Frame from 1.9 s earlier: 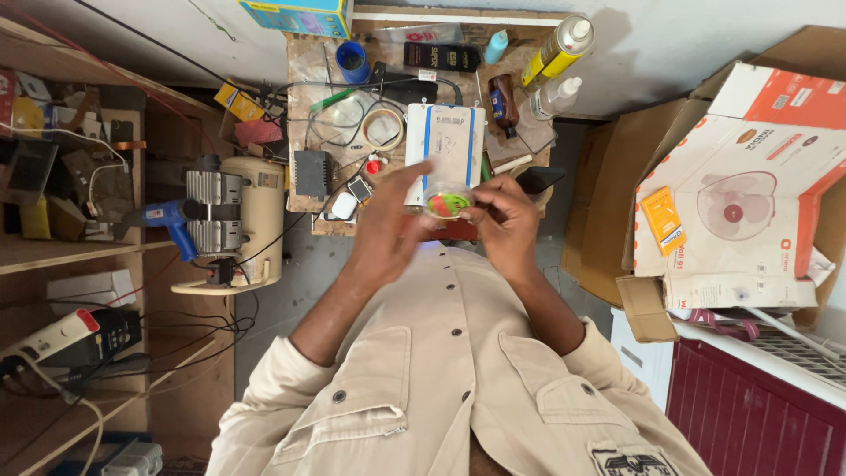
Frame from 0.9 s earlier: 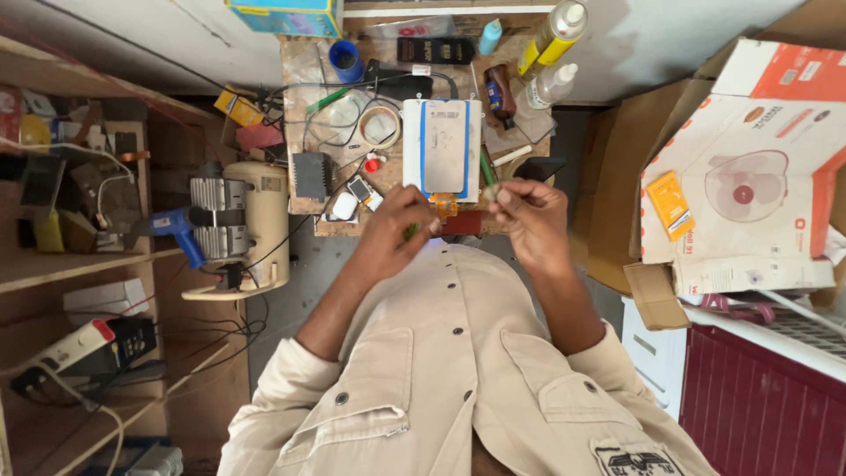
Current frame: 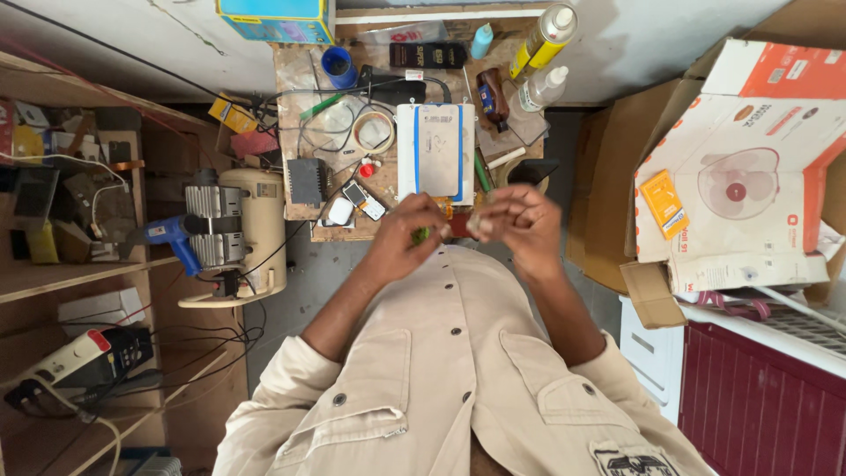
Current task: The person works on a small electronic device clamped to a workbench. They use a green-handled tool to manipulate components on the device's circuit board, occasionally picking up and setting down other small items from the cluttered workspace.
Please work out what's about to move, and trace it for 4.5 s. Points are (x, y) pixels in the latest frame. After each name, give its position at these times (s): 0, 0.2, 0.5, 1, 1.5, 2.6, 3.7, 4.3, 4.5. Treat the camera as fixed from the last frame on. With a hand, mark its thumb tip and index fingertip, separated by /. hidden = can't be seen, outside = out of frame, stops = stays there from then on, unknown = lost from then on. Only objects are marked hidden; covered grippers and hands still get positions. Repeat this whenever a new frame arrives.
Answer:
small wire spool with green label: (422, 234) (438, 247) (421, 231) (423, 238) (439, 246) (441, 248) (392, 237) (414, 122) (411, 110)
thin cutting wire with small end grip: (478, 225) (465, 212) (471, 249) (451, 255) hidden hidden (454, 260) (510, 178) (516, 150)
left hand: (445, 234)/(446, 229) (458, 245)/(462, 238) (444, 232)/(440, 231) (446, 246)/(434, 239) (454, 258)/(457, 241) (454, 261)/(460, 245) (395, 260)/(409, 238) (416, 135)/(428, 116) (394, 105)/(420, 88)
right hand: (482, 219)/(490, 195) (468, 209)/(476, 188) (474, 242)/(476, 218) (457, 251)/(465, 235) (451, 235)/(462, 224) (455, 234)/(472, 224) (455, 262)/(432, 245) (509, 176)/(510, 162) (514, 158)/(516, 141)

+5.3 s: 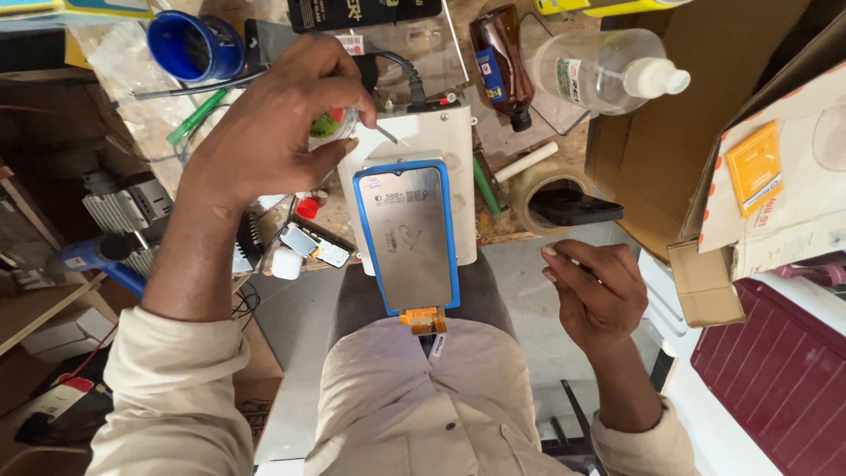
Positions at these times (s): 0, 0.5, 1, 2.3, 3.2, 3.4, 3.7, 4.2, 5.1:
small wire spool with green label: (326, 124) (328, 126) (298, 137) (177, 204) hidden hidden hidden hidden hidden
thin cutting wire with small end grip: (553, 255) (548, 253) (520, 257) (472, 216) (528, 274) (628, 285) (567, 261) (535, 256) (484, 249)
left hand: (343, 150)/(364, 124) (343, 152)/(368, 125) (331, 147)/(336, 128) (214, 199)/(230, 177) (306, 358)/(306, 305) (374, 326)/(374, 280) (334, 376)/(337, 350) (321, 388)/(313, 343) (280, 403)/(281, 370)
right hand: (544, 267)/(547, 251) (541, 264)/(544, 248) (526, 266)/(517, 254) (477, 236)/(466, 216) (542, 277)/(539, 272) (630, 291)/(629, 283) (566, 263)/(561, 251) (527, 257)/(521, 245) (481, 252)/(474, 240)

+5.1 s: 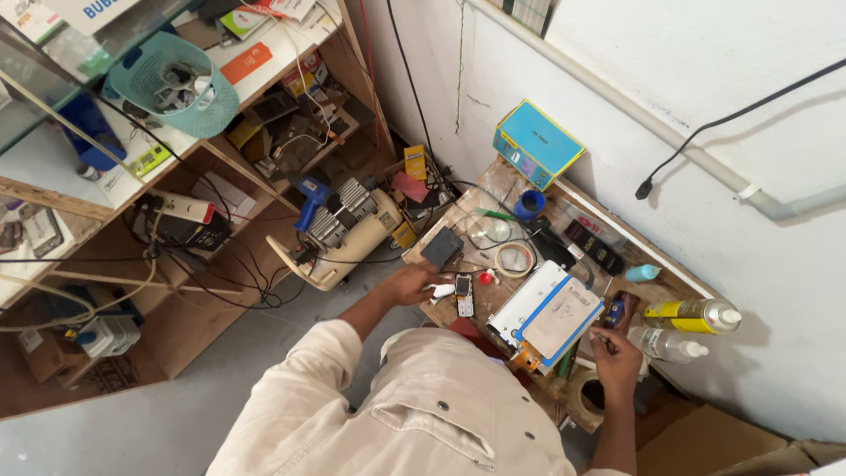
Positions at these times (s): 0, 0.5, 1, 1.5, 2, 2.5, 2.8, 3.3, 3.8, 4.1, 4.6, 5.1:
thin cutting wire with small end grip: (596, 337) (653, 337) (639, 346) (625, 355) (611, 364) (617, 371) (620, 375) (627, 383) (633, 461) outside (612, 385) (603, 415)
left hand: (430, 294)/(453, 281) (463, 317)/(493, 298) (421, 320)/(447, 292) (526, 307)/(554, 298) (451, 278)/(472, 266) (479, 279)/(509, 268) (537, 298)/(567, 293) (474, 256)/(499, 254) (512, 294)/(538, 288) (553, 312)/(588, 313) (468, 253)/(497, 248) (484, 271)/(512, 264)
right hand: (593, 337)/(595, 328) (649, 329)/(653, 327) (595, 335)/(604, 329) (646, 390)/(654, 387) (605, 361)/(610, 355) (623, 384)/(629, 378) (636, 392)/(640, 385) (622, 386)/(628, 377) (627, 458)/(635, 454) outside (609, 388)/(616, 380) (597, 412)/(606, 406)

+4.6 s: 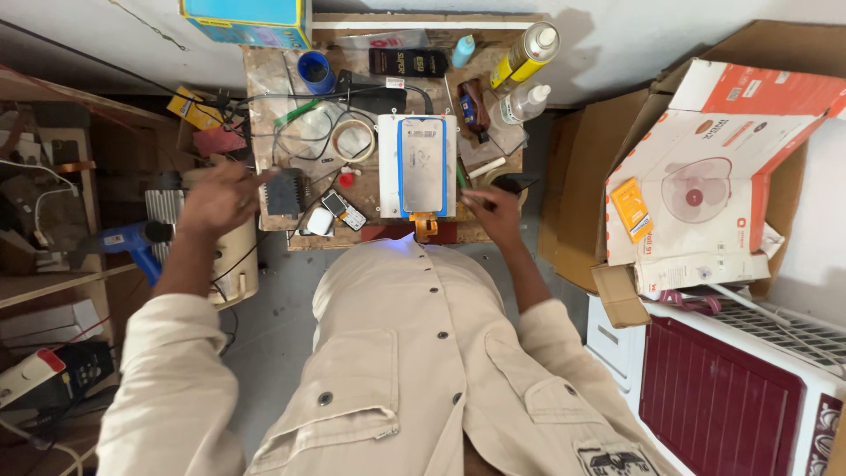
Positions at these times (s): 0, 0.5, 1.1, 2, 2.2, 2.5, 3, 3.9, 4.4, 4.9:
thin cutting wire with small end grip: (467, 197) (477, 226) (539, 281) (476, 163) (522, 145) (554, 141) (454, 157) (529, 159) (468, 163) (580, 221)
left hand: (253, 199)/(273, 171) (284, 201)/(301, 173) (362, 177)/(392, 157) (280, 261)/(289, 231) (318, 246)/(329, 209) (349, 227)/(357, 198) (290, 302)/(296, 275) (346, 266)/(350, 227) (291, 302)/(294, 265) (346, 221)/(367, 189)
right hand: (466, 201)/(466, 191) (472, 227)/(474, 217) (537, 280)/(539, 274) (473, 163)/(472, 157) (523, 144)/(519, 138) (548, 141)/(549, 136) (446, 159)/(447, 153) (527, 158)/(528, 153) (466, 162)/(465, 156) (575, 219)/(578, 213)

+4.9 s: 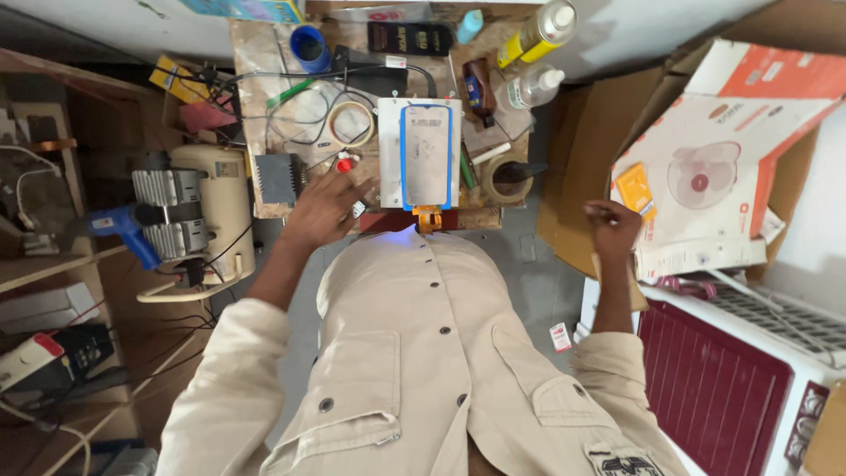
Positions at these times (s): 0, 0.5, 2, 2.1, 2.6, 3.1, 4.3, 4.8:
thin cutting wire with small end grip: (591, 210) (519, 201) (510, 160) (512, 161) (510, 199) (559, 221) (508, 175) (514, 177)
left hand: (352, 214)/(374, 180) (292, 227)/(305, 202) (221, 337)/(220, 318) (225, 327)/(218, 308) (457, 198)/(462, 189) (493, 218)/(493, 216) (453, 242)/(455, 237) (442, 227)/(443, 223)
right hand: (586, 208)/(590, 202) (515, 202)/(517, 195) (504, 164)/(504, 157) (510, 170)/(511, 163) (506, 198)/(506, 192) (564, 217)/(561, 210) (509, 174)/(506, 163) (513, 175)/(507, 168)

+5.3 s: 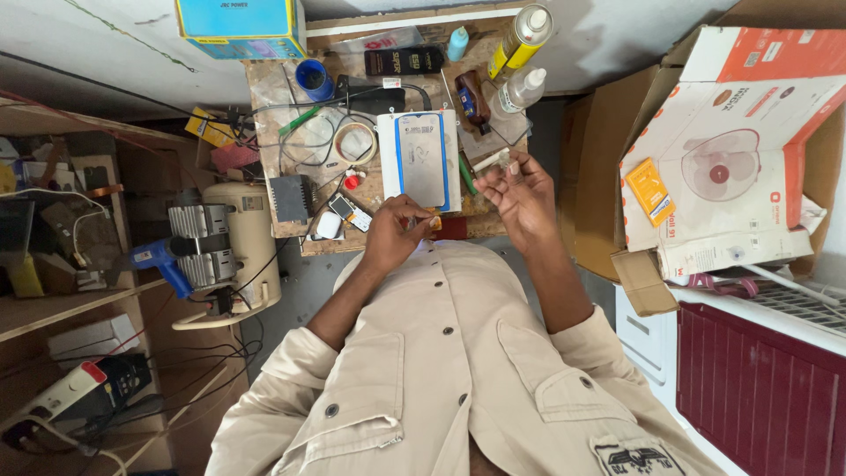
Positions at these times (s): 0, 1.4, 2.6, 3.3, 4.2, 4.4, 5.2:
small wire spool with green label: (407, 223) (390, 199) (386, 217) (395, 223) (389, 226) (388, 222) (392, 230)
thin cutting wire with small end grip: (512, 168) (438, 178) (435, 207) (436, 214) (434, 216) (432, 215) (450, 166)
left hand: (432, 222)/(433, 218) (430, 185)/(424, 178) (427, 215)/(423, 202) (427, 221)/(425, 208) (424, 225)/(422, 213) (430, 227)/(427, 211) (432, 242)/(432, 216)
right hand: (510, 164)/(503, 158) (454, 210)/(448, 204) (428, 218)/(425, 210) (457, 225)/(447, 219) (446, 231)/(440, 188) (441, 217)/(439, 200) (455, 174)/(454, 154)

